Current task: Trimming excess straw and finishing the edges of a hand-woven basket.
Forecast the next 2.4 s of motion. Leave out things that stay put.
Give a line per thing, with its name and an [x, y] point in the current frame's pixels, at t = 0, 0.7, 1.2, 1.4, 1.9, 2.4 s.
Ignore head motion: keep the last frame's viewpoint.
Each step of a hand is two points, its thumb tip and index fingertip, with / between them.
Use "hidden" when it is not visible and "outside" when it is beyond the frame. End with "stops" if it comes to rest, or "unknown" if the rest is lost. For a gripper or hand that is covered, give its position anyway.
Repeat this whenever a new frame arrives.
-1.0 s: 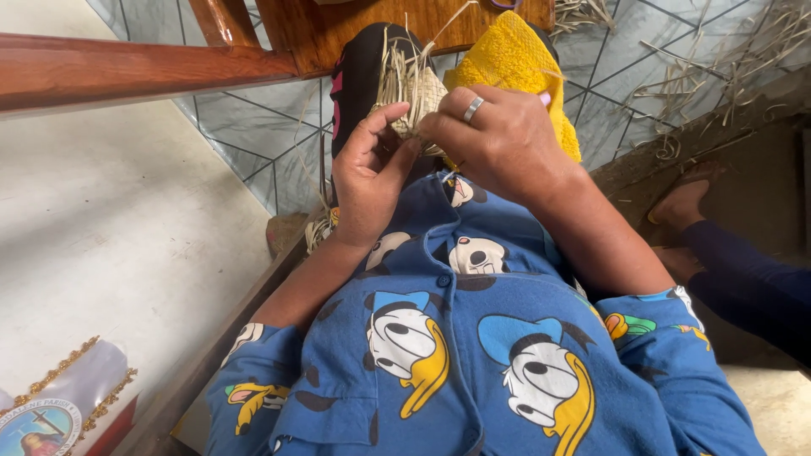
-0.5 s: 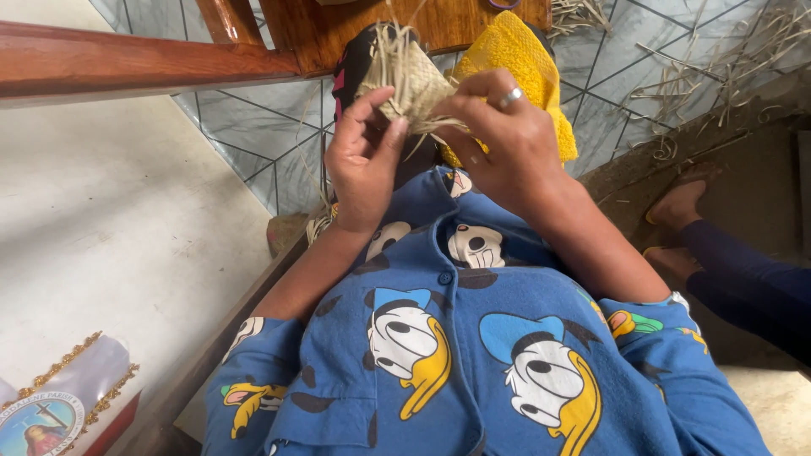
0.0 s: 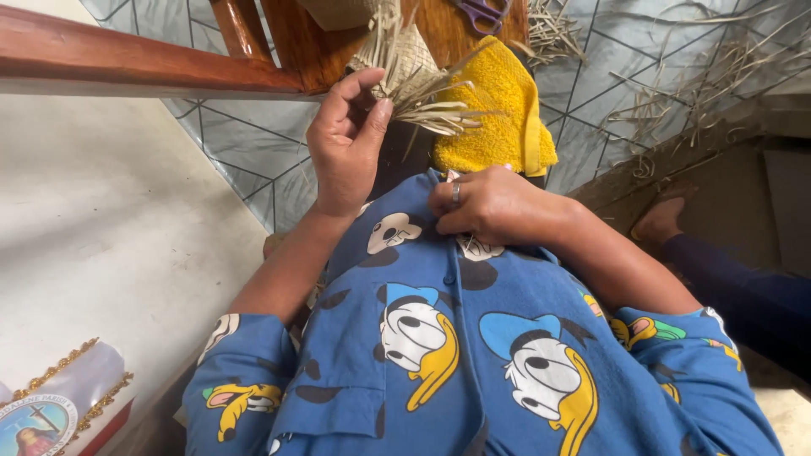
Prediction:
small woven straw basket: [399, 66] [418, 106] [415, 109] [410, 109] stops
left hand: [387, 103]/[379, 73] [412, 151]/[403, 115] [409, 144]/[410, 118] [410, 146]/[407, 122] [406, 146]/[408, 127] [401, 135]/[401, 129]
right hand: [456, 227]/[444, 229] [425, 148]/[418, 142] [439, 122]/[425, 128] [426, 126]/[415, 126] [418, 135]/[433, 139] [480, 140]/[464, 156]

